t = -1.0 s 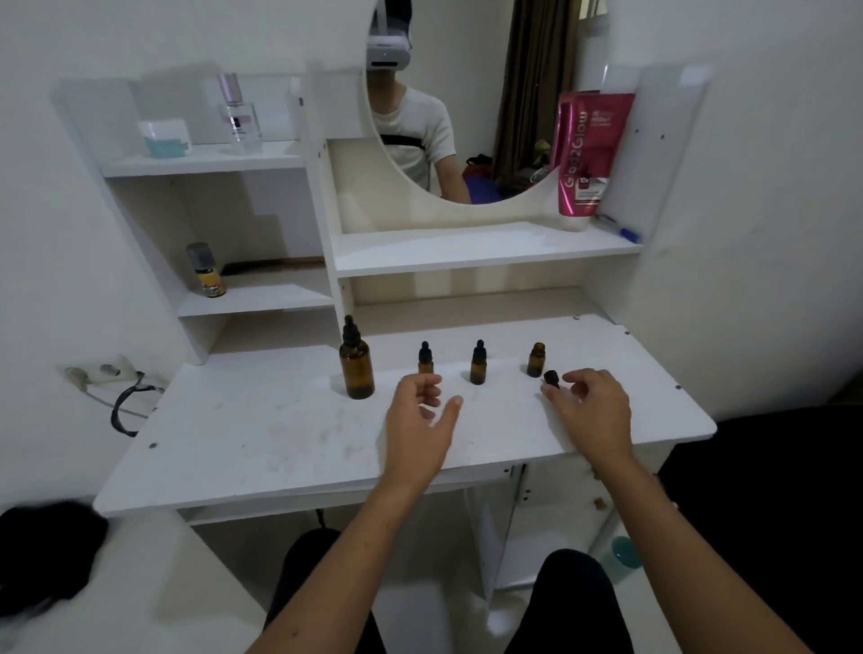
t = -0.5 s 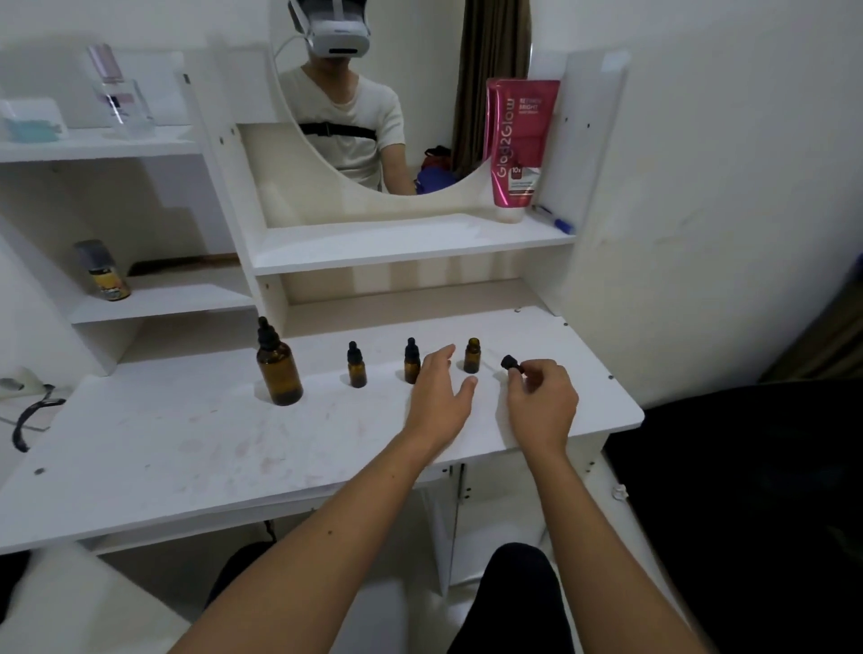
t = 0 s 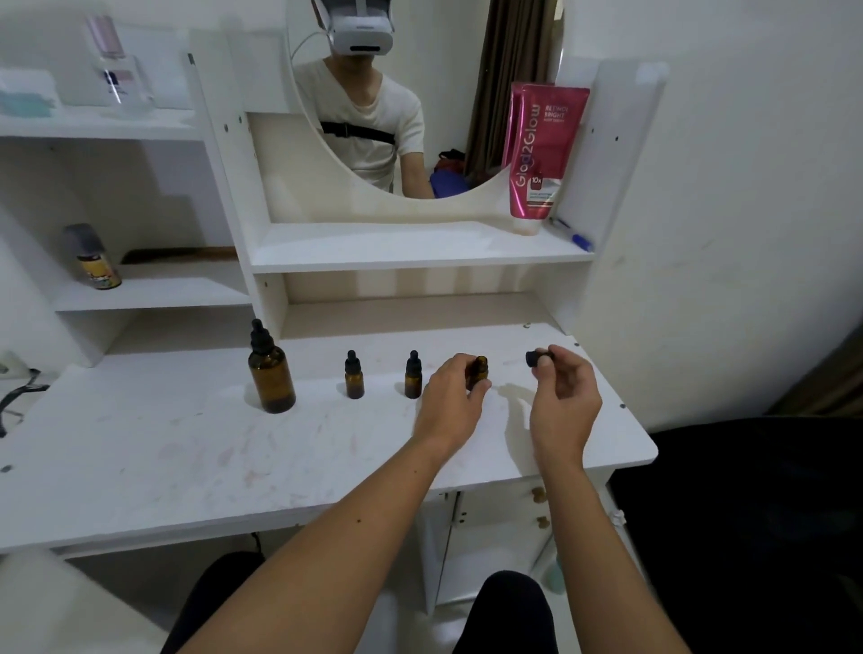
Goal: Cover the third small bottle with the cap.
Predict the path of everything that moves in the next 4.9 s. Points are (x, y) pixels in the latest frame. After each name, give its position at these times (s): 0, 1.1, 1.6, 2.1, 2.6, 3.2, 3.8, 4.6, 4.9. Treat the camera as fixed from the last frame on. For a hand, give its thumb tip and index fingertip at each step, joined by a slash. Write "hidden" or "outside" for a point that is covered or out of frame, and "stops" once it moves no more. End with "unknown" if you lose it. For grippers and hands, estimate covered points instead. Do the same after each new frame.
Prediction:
small black dropper cap: (537, 359) (482, 361) stops
left hand: (486, 378)/(480, 365) (480, 381)/(480, 370) (480, 382)/(481, 371) (482, 382)/(481, 369) (480, 384)/(481, 368) (479, 383)/(481, 367) (480, 383)/(480, 369) (473, 390)/(461, 361) (420, 415)/(411, 387)
right hand: (547, 364)/(549, 353) (489, 355)/(487, 341) (492, 355)/(491, 342) (494, 358)/(487, 344) (487, 362)/(486, 350) (493, 362)/(485, 347) (486, 364)/(485, 350) (482, 367)/(486, 347) (489, 365)/(497, 343)

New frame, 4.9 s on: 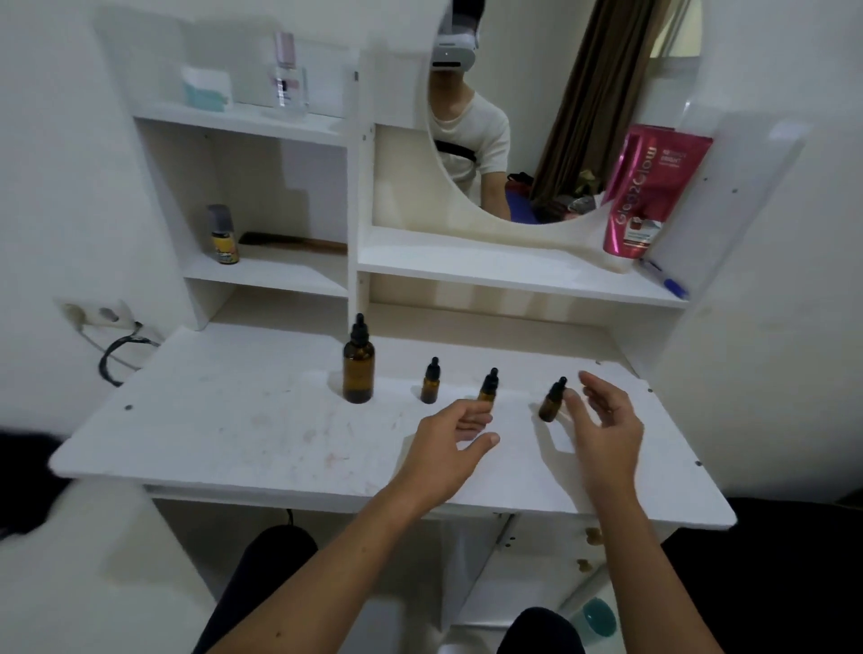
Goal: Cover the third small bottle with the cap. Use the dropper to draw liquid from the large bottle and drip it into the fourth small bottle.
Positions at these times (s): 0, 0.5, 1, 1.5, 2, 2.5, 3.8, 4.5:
left hand: (496, 432)/(489, 403) (356, 387)/(336, 363) (366, 385)/(352, 359) stops
right hand: (568, 396)/(579, 376) (447, 363)/(451, 346) (370, 338)/(370, 315) (354, 336)/(363, 322) (365, 329)/(370, 315) (356, 339)/(364, 327) (366, 336)/(366, 326) (364, 336)/(364, 330)

